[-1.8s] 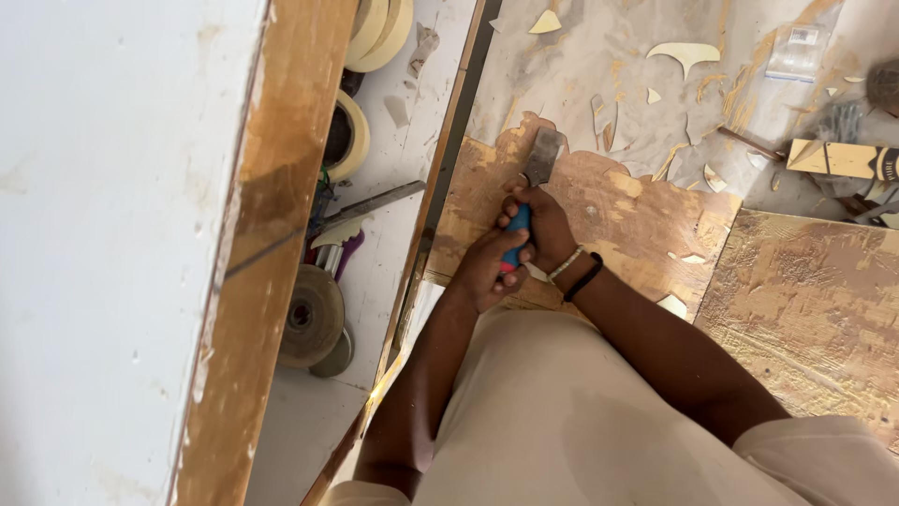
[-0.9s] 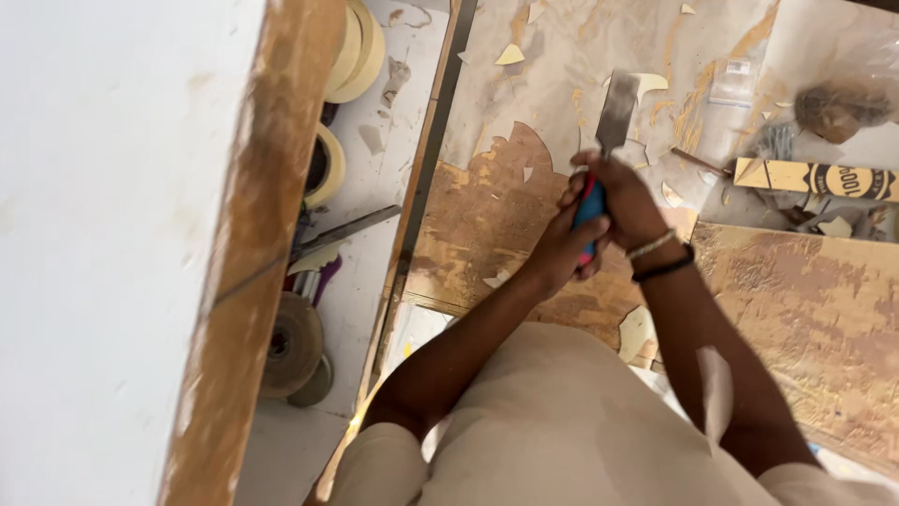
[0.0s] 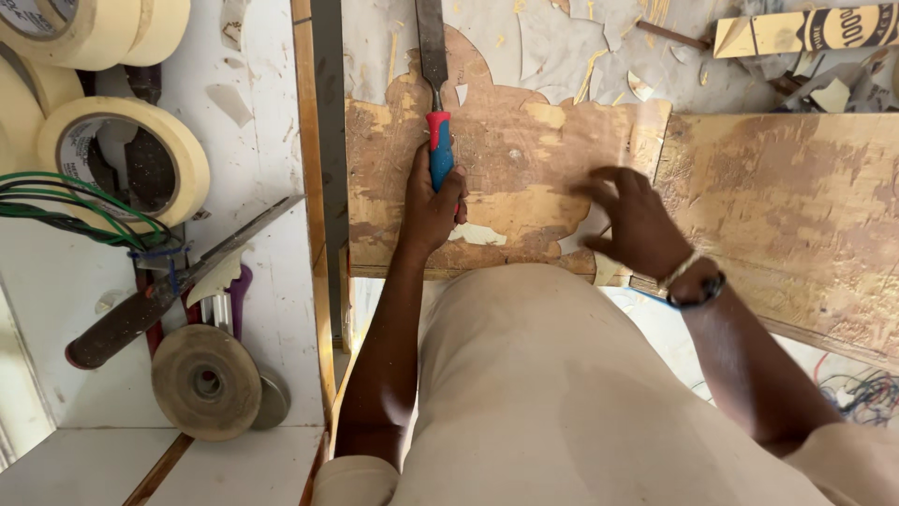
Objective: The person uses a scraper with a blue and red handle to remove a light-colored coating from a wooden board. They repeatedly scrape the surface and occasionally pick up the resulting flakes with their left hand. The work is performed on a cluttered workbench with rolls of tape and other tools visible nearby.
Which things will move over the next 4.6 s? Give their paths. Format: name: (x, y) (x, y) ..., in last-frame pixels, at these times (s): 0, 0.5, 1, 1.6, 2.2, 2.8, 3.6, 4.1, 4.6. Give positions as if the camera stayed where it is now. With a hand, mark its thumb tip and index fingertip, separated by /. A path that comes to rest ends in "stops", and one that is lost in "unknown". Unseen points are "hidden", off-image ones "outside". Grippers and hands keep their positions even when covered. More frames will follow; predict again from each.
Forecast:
curved cream laminate flake: (583, 233) (584, 219) (568, 206) (580, 181) (574, 167) (615, 118) outside outside outside
right hand: (585, 237)/(575, 189) (596, 227)/(605, 223) (583, 226)/(584, 200) (580, 201)/(585, 191) (582, 165)/(570, 169) (628, 115)/(610, 115) outside outside outside

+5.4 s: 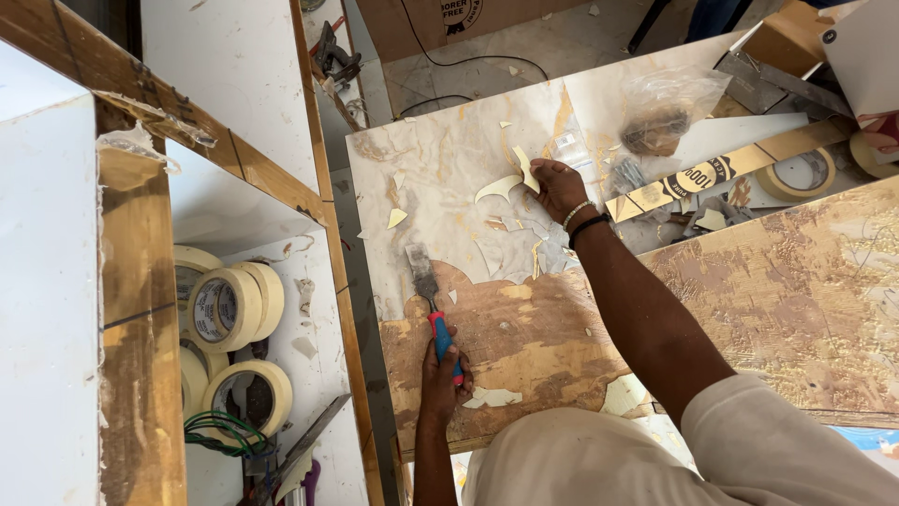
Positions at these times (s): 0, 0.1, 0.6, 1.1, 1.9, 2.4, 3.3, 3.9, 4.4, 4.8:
scraper with blue and red handle: (434, 312) (435, 313) (435, 313) (433, 312) (438, 314) (438, 316) (468, 334) (514, 361) (509, 353) (513, 351)
curved cream laminate flake: (525, 169) (527, 168) (530, 168) (527, 169) (528, 170) (527, 174) (579, 135) stops
left hand: (453, 345)/(455, 330) (453, 345)/(455, 328) (452, 345)/(454, 329) (450, 346)/(453, 329) (454, 346)/(458, 331) (454, 348)/(457, 333) (489, 369)/(490, 357) (539, 391)/(544, 390) (524, 377)/(525, 383) (532, 366)/(542, 377)
right hand: (535, 166)/(533, 162) (536, 164)/(534, 161) (536, 165)/(534, 157) (534, 168)/(531, 160) (535, 174)/(530, 163) (538, 177)/(525, 168) (517, 317)/(500, 315) (514, 369)/(503, 369) (502, 349)/(498, 355) (503, 349)/(505, 358)

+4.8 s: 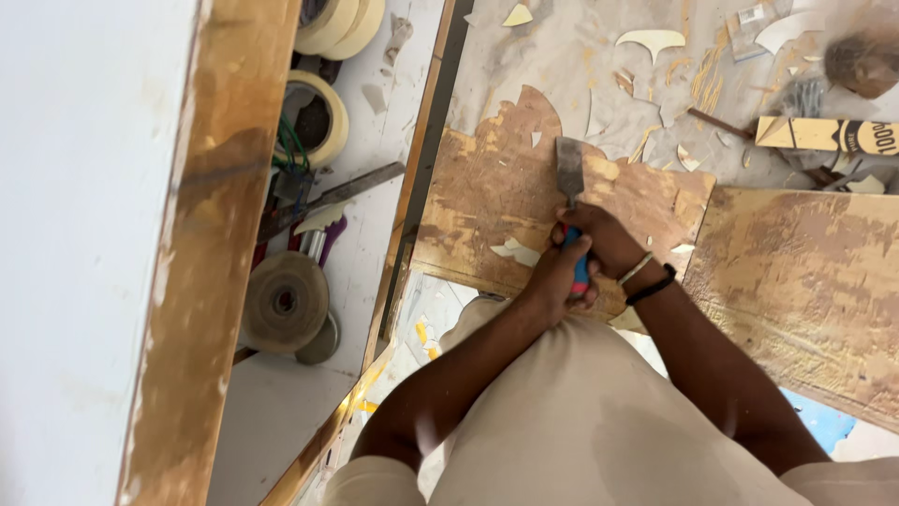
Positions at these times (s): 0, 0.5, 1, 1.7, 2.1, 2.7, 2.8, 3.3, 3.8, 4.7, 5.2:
scraper with blue and red handle: (573, 218) (545, 213) (540, 196) (550, 213) (560, 198) (565, 187) (573, 178) (564, 182) (551, 235) (556, 214) (577, 206)
left hand: (587, 238)/(588, 255) (559, 255)/(560, 253) (540, 237)/(541, 241) (568, 254)/(564, 266) (566, 226)/(575, 244) (570, 202)/(584, 241) (588, 192)/(604, 224) (592, 204)/(598, 228) (556, 279)/(561, 287) (563, 261)/(556, 266) (595, 247)/(588, 263)
right hand: (563, 211)/(558, 222) (542, 201)/(532, 207) (534, 190)/(527, 193) (538, 211)/(539, 225) (567, 206)/(546, 222) (571, 185)/(556, 212) (582, 183)/(568, 200) (583, 191)/(563, 202) (563, 246)/(542, 255) (552, 218)/(540, 228) (582, 203)/(567, 220)

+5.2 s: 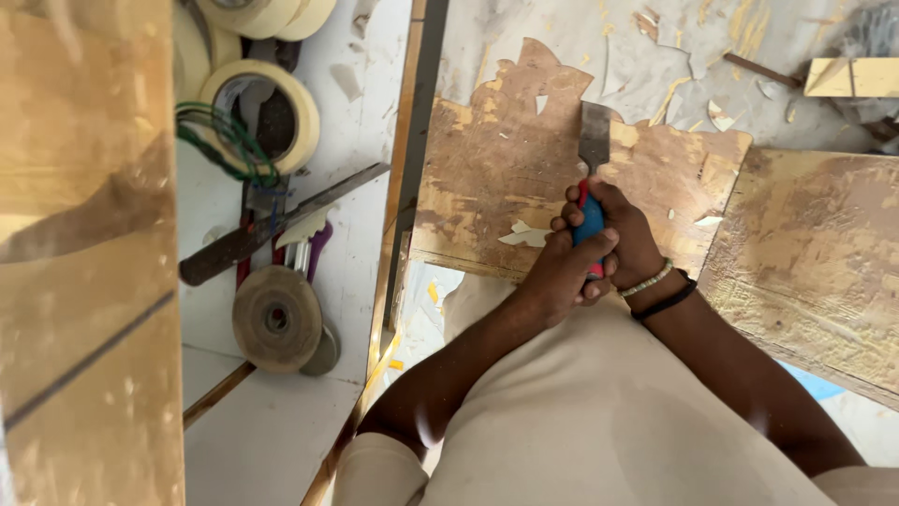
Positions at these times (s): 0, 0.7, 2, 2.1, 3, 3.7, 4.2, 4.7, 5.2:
scraper with blue and red handle: (590, 186) (587, 185) (606, 206) (608, 201) (635, 189) (661, 240) (660, 241) (657, 243) (657, 248)
left hand: (609, 236)/(601, 254) (609, 227)/(599, 256) (604, 243)/(596, 258) (610, 237)/(603, 250) (630, 235)/(624, 246) (661, 281)/(657, 294) (667, 278)/(657, 293) (644, 260)/(651, 285) (659, 259)/(668, 295)
right hand: (595, 179)/(578, 199) (588, 179)/(570, 198) (604, 199)/(583, 202) (606, 200)/(585, 201) (631, 189)/(615, 193) (657, 233)/(637, 231) (656, 233)/(631, 235) (674, 240)/(643, 245) (774, 455)/(798, 396)

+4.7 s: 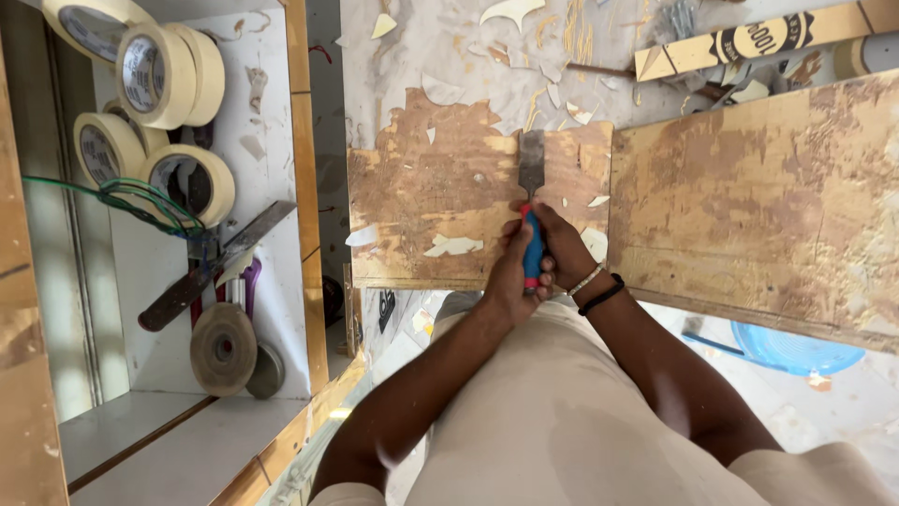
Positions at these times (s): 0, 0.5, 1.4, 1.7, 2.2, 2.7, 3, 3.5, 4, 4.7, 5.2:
scraper with blue and red handle: (530, 208) (539, 213) (510, 206) (509, 205) (516, 206) (521, 212) (526, 215) (509, 203) (503, 171) (521, 176) (515, 193)
left hand: (524, 225)/(539, 244) (543, 222)/(563, 251) (517, 233)/(529, 240) (526, 251)/(532, 256) (527, 244)/(537, 254) (528, 235)/(542, 247) (526, 225)/(540, 249) (507, 234)/(521, 229) (513, 202)/(486, 219) (519, 187)/(531, 199) (520, 200)/(534, 210)
right hand: (539, 201)/(522, 213) (621, 338)/(634, 287) (484, 260)/(493, 245) (488, 255)/(492, 243) (489, 256)/(493, 246) (509, 271)/(502, 266) (567, 319)/(562, 303) (492, 235)/(487, 235) (447, 237)/(458, 236) (508, 228)/(513, 224) (505, 244)/(510, 240)

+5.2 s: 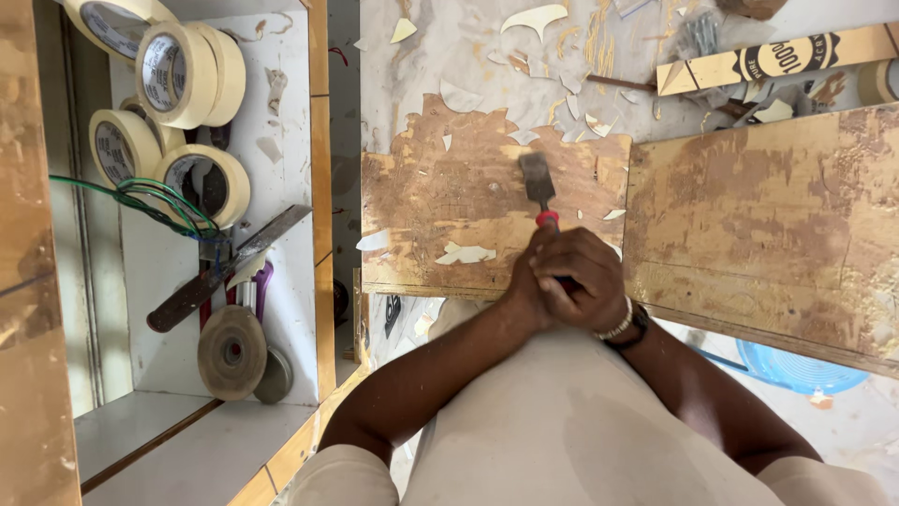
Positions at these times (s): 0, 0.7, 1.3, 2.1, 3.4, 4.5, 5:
scraper with blue and red handle: (546, 215) (549, 200) (531, 180) (538, 172) (529, 157) (540, 174) (542, 170)
left hand: (547, 219)/(563, 231) (544, 201)/(571, 216) (533, 203)/(559, 216) (585, 229)/(575, 210) (574, 205)/(565, 197) (549, 265)/(564, 184) (587, 205)/(564, 196)
right hand: (537, 269)/(542, 265) (549, 259)/(565, 227) (524, 228)/(527, 217) (550, 212)/(567, 178) (545, 188)/(569, 154) (570, 200)/(557, 206) (559, 219)/(557, 202)

